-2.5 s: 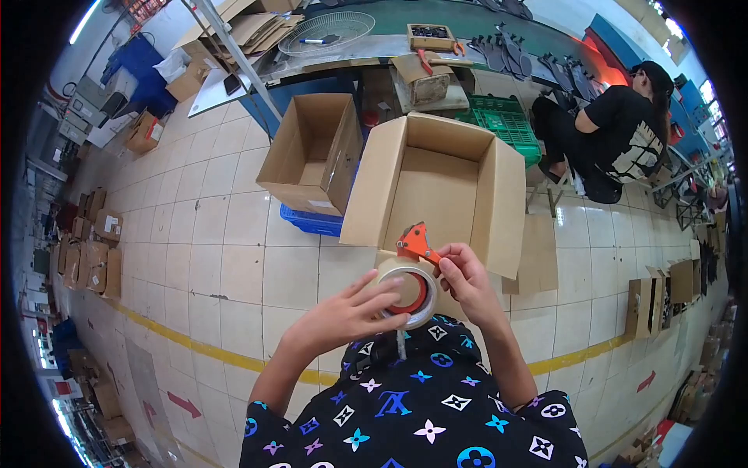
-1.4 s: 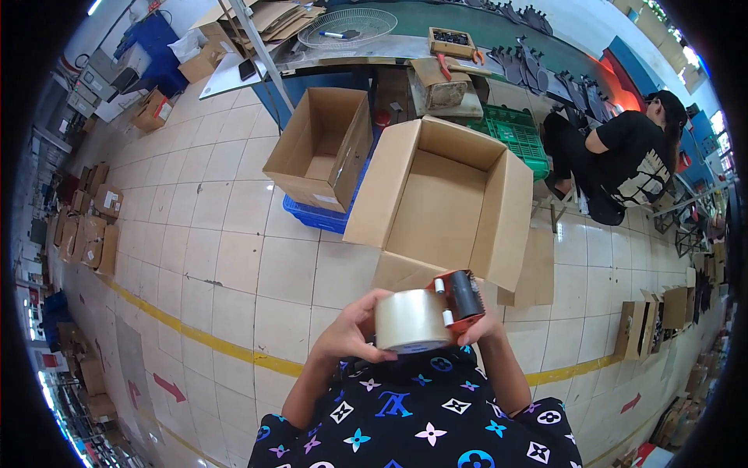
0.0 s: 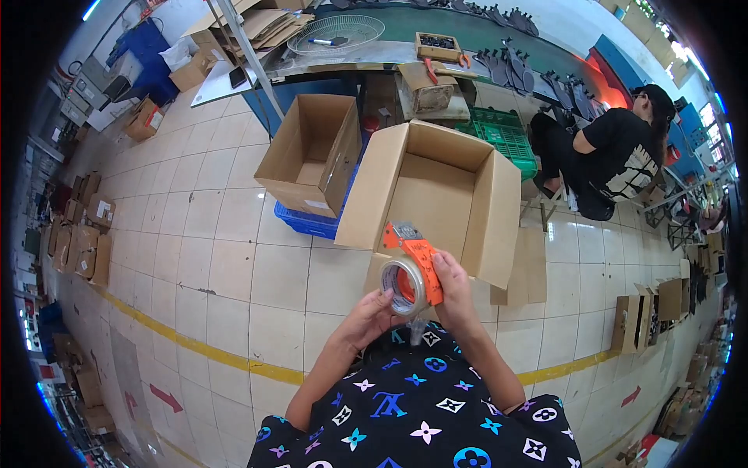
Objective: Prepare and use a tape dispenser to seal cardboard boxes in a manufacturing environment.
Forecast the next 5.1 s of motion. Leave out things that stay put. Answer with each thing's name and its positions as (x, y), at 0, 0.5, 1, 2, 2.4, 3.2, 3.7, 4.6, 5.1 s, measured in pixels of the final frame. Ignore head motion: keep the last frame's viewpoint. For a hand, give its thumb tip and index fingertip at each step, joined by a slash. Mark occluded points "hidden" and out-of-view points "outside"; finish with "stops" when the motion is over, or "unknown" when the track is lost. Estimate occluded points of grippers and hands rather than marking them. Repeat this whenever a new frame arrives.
orange tape dispenser: (418, 264) (392, 288) (364, 322) (373, 318) (412, 292) (433, 258) (437, 248) (439, 247) (428, 257)
roll of clear packing tape: (403, 287) (390, 307) (393, 306) (402, 307) (395, 308) (421, 290) (419, 278) (385, 281) (421, 334)
left hand: (388, 288)/(405, 284) (399, 290)/(397, 273) (393, 293)/(379, 277) (396, 304)/(386, 278) (384, 299)/(390, 269) (399, 284)/(403, 255) (402, 270)/(405, 245) (401, 314)/(426, 307) (411, 358)/(430, 362)
right hand: (439, 255)/(423, 247) (401, 299)/(403, 266) (374, 361)/(369, 324) (382, 354)/(384, 316) (431, 313)/(435, 267) (450, 291)/(443, 253) (454, 267)/(449, 243) (452, 262)/(453, 245) (442, 267)/(433, 259)

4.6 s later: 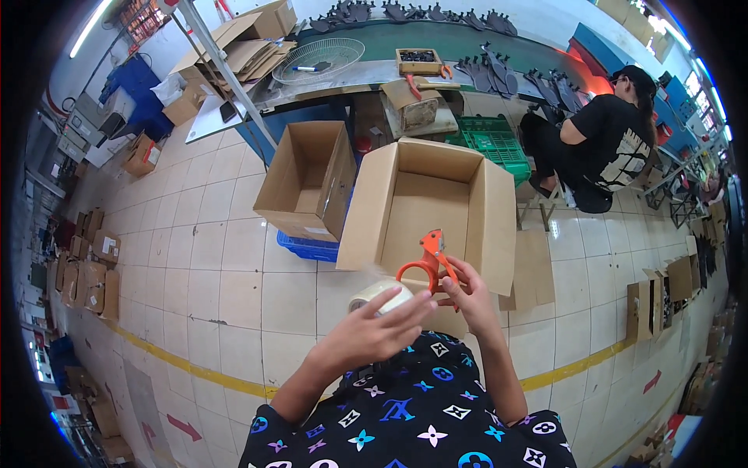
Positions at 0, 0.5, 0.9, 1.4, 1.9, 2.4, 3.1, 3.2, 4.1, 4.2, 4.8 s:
orange tape dispenser: (432, 263) (423, 274) (393, 283) (395, 275) (399, 273) (424, 268) (426, 297) (422, 304) (434, 312) (428, 307) (462, 282)
roll of clear packing tape: (381, 303) (421, 350) (411, 364) (412, 358) (410, 356) (418, 350) (397, 342) (400, 342) (420, 344) (417, 340) (364, 344)
left hand: (400, 332)/(423, 324) (414, 373)/(432, 376) (380, 361)/(364, 322) (410, 343)/(406, 334) (409, 342)/(400, 316) (422, 370)/(412, 343) (378, 345)/(382, 310) (382, 337)/(384, 307) (411, 354)/(401, 312) (400, 351)/(398, 310) (339, 327)/(345, 295)
right hand: (446, 277)/(447, 259) (437, 282)/(429, 276) (406, 298)/(402, 283) (409, 289)/(404, 278) (410, 286)/(405, 278) (432, 289)/(434, 271) (452, 316)/(441, 286) (447, 321)/(435, 293) (454, 326)/(439, 305) (452, 322)/(440, 301) (481, 297)/(479, 280)

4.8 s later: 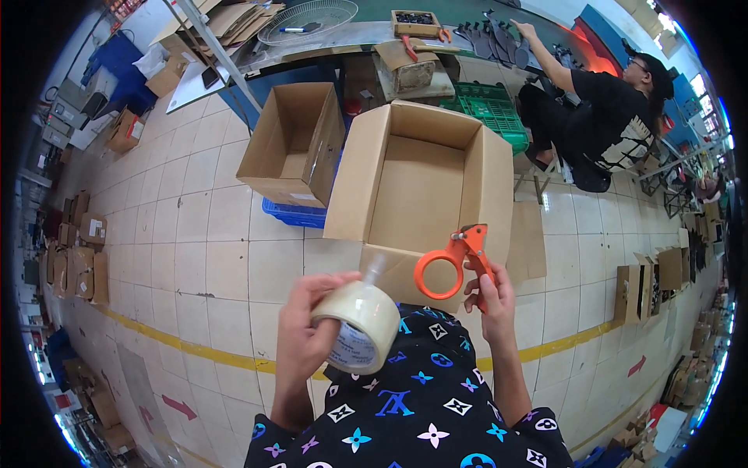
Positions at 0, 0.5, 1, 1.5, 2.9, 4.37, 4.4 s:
orange tape dispenser: (460, 257) (458, 281) (466, 295) (457, 298) (470, 275) (459, 311) (461, 311)
roll of clear packing tape: (355, 328) (408, 335) (426, 344) (422, 345) (407, 337) (428, 329) (430, 329)
left hand: (328, 309)/(333, 274) (405, 322)/(411, 299) (415, 346)/(420, 310) (433, 356)/(427, 319) (416, 364)/(425, 326) (436, 336)/(427, 307) (439, 335)/(429, 306)
right hand: (481, 275)/(477, 255) (476, 316)/(479, 274) (483, 326)/(487, 287) (475, 332)/(477, 290) (489, 306)/(492, 272) (472, 344)/(476, 312) (475, 345)/(479, 312)

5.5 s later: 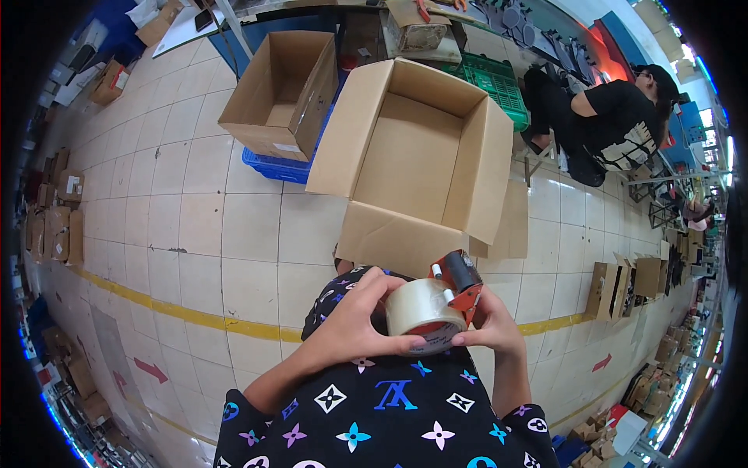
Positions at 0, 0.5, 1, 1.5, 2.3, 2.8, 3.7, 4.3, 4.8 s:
orange tape dispenser: (460, 288) (472, 327) (461, 325) (459, 337) (454, 323) (456, 327) (464, 314) (454, 318) (453, 313)
roll of clear packing tape: (423, 317) (430, 342) (422, 332) (415, 345) (407, 337) (409, 346) (427, 344) stops
left hand: (420, 346)/(406, 292) (446, 362)/(434, 317) (431, 342)/(442, 311) (432, 347)/(440, 338) (419, 318)/(423, 316) (424, 330)/(438, 316) (445, 303)/(451, 293) (432, 324)/(459, 292) (432, 303)/(435, 290)
right hand: (452, 345)/(450, 273) (452, 373)/(459, 299) (448, 364)/(448, 296) (446, 366)/(444, 299) (448, 359)/(443, 293) (446, 362)/(442, 297) (461, 359)/(450, 292) (462, 363)/(439, 299) (459, 358)/(435, 293)

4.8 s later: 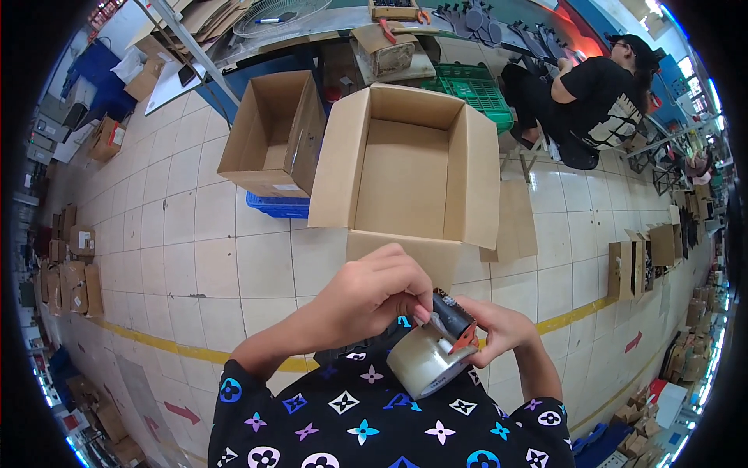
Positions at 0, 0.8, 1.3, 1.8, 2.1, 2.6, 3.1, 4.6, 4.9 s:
orange tape dispenser: (452, 323) (467, 336) (451, 331) (420, 313) (423, 291) (434, 303) (426, 301) (444, 275) (436, 284)
roll of clear packing tape: (429, 357) (440, 362) (443, 356) (424, 346) (422, 328) (432, 336) (440, 334) (462, 301) (455, 307)
left hand: (422, 317)/(421, 306) (415, 339)/(441, 327) (409, 351)/(410, 335) (363, 289)/(363, 284) (333, 255)/(370, 248) (388, 295)/(405, 270) (388, 299)/(402, 277) (410, 295)/(411, 274) (402, 306)/(401, 279)
right hand: (465, 364)/(432, 306) (480, 363)/(459, 298) (473, 373)/(456, 309) (447, 341)/(430, 297) (448, 311)/(434, 280) (456, 303)/(432, 282) (444, 328)/(432, 283) (502, 279)/(474, 262) (498, 299)/(484, 262)

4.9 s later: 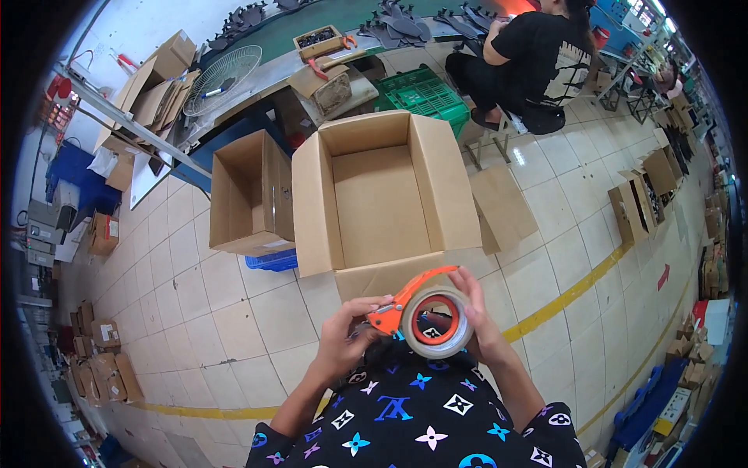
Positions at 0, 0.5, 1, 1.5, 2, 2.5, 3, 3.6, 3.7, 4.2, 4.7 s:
orange tape dispenser: (411, 304) (406, 324) (405, 334) (404, 322) (424, 330) (460, 330) (481, 315) (475, 312) (474, 311) (464, 298) (436, 296)
roll of clear packing tape: (437, 321) (421, 350) (423, 361) (426, 350) (449, 364) (486, 363) (495, 332) hidden hidden hidden hidden
left hand: (385, 332)/(376, 309) (376, 327)/(375, 308) (375, 345)/(383, 317) (367, 322)/(363, 299) (345, 336)/(323, 323) (281, 330)/(260, 318) (354, 363)/(355, 358) (358, 370)/(375, 355) (361, 377)/(379, 358) (357, 316)/(364, 306) (351, 312)/(349, 309)
right hand: (472, 304)/(460, 268) (494, 288)/(454, 267) (428, 326)/(415, 319) (415, 340)/(400, 299) (456, 356)/(417, 308) (495, 357)/(456, 308) (519, 339)/(480, 294) (514, 329)/(473, 292) (511, 329)/(471, 292) (500, 315)/(462, 284) (463, 313)/(434, 283)

